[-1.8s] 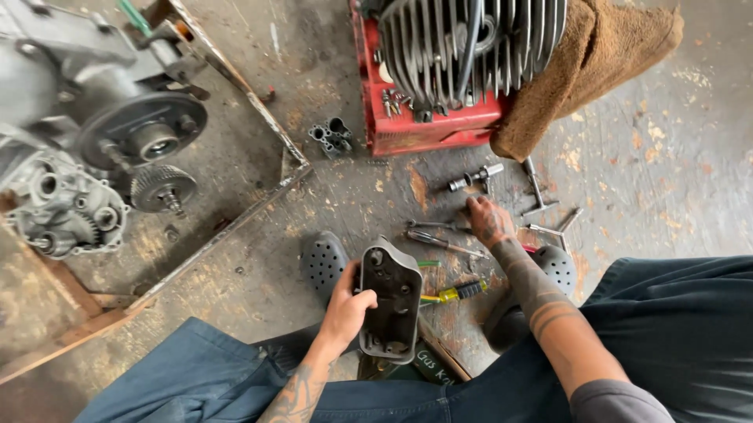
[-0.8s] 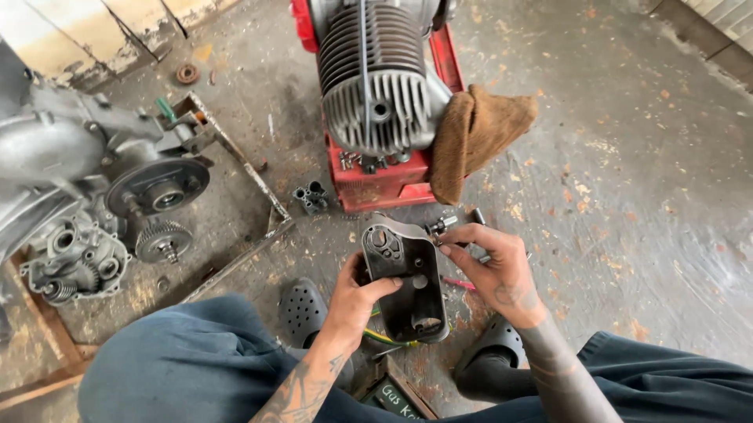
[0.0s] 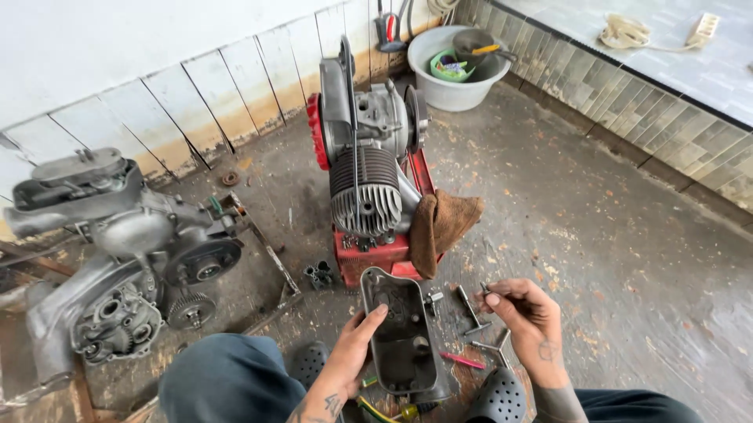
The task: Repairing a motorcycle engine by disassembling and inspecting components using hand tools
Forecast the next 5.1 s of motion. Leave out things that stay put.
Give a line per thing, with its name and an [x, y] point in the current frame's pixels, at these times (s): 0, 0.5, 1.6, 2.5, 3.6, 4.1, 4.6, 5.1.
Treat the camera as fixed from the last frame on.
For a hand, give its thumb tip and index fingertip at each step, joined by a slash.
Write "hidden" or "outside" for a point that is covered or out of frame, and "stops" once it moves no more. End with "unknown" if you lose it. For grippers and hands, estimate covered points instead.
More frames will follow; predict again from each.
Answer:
grey metal carburetor box housing: [400, 334] [405, 266] [385, 85] [373, 97] [370, 98] [366, 100] [369, 101] [380, 104]
small metal bolt: [485, 289] [477, 298] [438, 104] [422, 105] [413, 106] [411, 107] [411, 115] [420, 123]
left hand: [380, 309]/[391, 313] [389, 240]/[399, 237] [363, 38]/[352, 33] [347, 50]/[340, 56] [343, 56]/[341, 47] [342, 58]/[343, 45] [342, 62]/[342, 36] [338, 67]/[349, 33]
right hand: [491, 301]/[491, 290] [483, 310]/[485, 301] [437, 112]/[444, 107] [422, 114]/[426, 108] [417, 107]/[420, 108] [412, 111]/[416, 112] [414, 118]/[418, 117] [424, 126]/[427, 127]

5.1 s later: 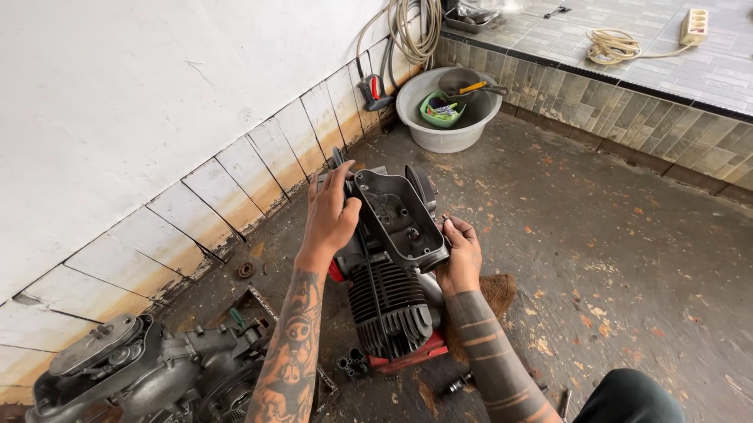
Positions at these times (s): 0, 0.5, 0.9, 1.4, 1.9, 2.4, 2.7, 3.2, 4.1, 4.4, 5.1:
grey metal carburetor box housing: [401, 217] [407, 218] [413, 218] [400, 207] [384, 208] [386, 214] [385, 219] [387, 218] [383, 219] [385, 229] [382, 231]
small metal bolt: [445, 219] [448, 223] [457, 223] [441, 213] [429, 208] [431, 212] [431, 215] [432, 213] [435, 199] [378, 199] hidden
grey engine cable sleeve: [340, 160] [340, 160] [331, 208] [318, 193] [334, 147] [336, 146] [329, 146] [320, 152] stops
left hand: [351, 201]/[354, 160] [380, 256]/[344, 227] [345, 264]/[340, 236] [336, 233]/[315, 186] [355, 175]/[346, 152] [345, 182]/[349, 159] [346, 184]/[349, 162] [343, 187]/[346, 163] [338, 187]/[347, 171] [338, 187]/[349, 172] [341, 181]/[350, 170]
right hand: [451, 222]/[453, 220] [455, 228]/[455, 226] [463, 227]/[464, 226] [449, 217]/[450, 216] [434, 212]/[437, 210] [437, 218]/[438, 216] [437, 221]/[439, 217] [439, 217]/[442, 214] [440, 203]/[442, 198] [383, 206]/[380, 197] [375, 206]/[383, 205]

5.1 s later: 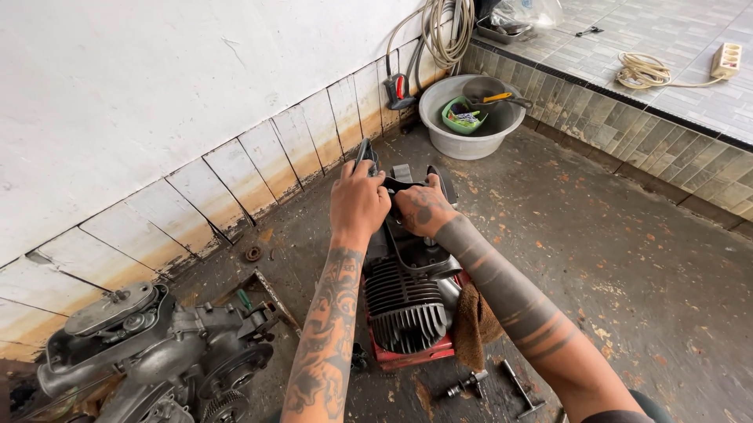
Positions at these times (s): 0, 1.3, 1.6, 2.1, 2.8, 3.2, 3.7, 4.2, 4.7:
right hand: [403, 214]/[411, 214] [398, 212]/[410, 218] [411, 212]/[408, 209] [414, 223]/[409, 215] [416, 215]/[414, 219] [416, 212]/[416, 216] [413, 226]/[410, 212] [415, 225]/[413, 212] [412, 215]/[408, 209]

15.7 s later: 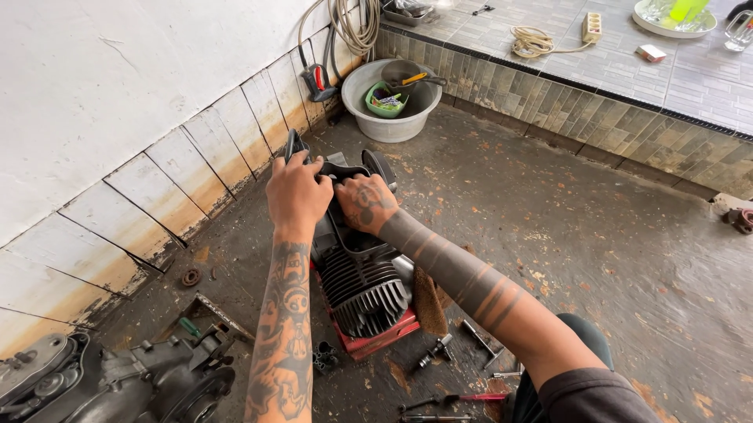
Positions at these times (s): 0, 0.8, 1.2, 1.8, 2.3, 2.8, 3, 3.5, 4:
grey metal carburetor box housing: [354, 230] [354, 230] [355, 230] [355, 228] [357, 229] [356, 228] [356, 228] [347, 217] [376, 237]
grey engine cable sleeve: [289, 143] [288, 144] [288, 144] [290, 143] [290, 144] [290, 143] [290, 143] [285, 143] [312, 246]
left hand: [317, 179]/[320, 161] [316, 180]/[319, 162] [316, 179]/[319, 163] [317, 180]/[320, 161] [318, 180]/[321, 163] [317, 179]/[320, 162] [317, 180]/[319, 163] [317, 175]/[318, 157] [369, 323]/[372, 300]
right hand: [347, 201]/[347, 197] [344, 212]/[346, 195] [344, 199]/[348, 197] [346, 201]/[348, 197] [347, 201]/[350, 197] [346, 201]/[350, 202] [346, 199]/[352, 203] [342, 200]/[346, 198] [479, 259]/[476, 246]

